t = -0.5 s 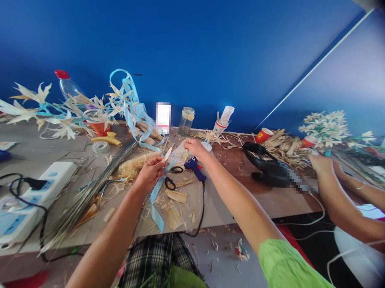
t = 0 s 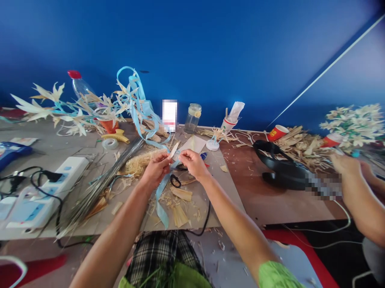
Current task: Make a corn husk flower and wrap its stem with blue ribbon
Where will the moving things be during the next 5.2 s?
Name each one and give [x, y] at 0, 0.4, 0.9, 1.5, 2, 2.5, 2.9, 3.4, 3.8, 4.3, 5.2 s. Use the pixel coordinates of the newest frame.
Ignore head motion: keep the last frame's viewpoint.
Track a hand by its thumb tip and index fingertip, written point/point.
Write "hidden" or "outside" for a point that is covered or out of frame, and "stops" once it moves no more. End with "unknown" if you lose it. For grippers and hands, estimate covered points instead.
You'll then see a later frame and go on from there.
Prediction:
pale corn husk petal piece: [174, 150] [177, 150] [180, 150] [181, 152] [181, 152] [181, 152] [179, 151] [180, 157] [180, 158] [179, 157] [183, 157]
left hand: [174, 158]/[172, 157] [175, 156]/[174, 156] [179, 160]/[177, 158] [181, 160]/[178, 159] [180, 160]/[177, 159] [180, 160]/[177, 159] [179, 160]/[176, 158] [180, 160]/[181, 159] [181, 161]/[180, 161] [181, 160]/[178, 162] [182, 160]/[181, 164]

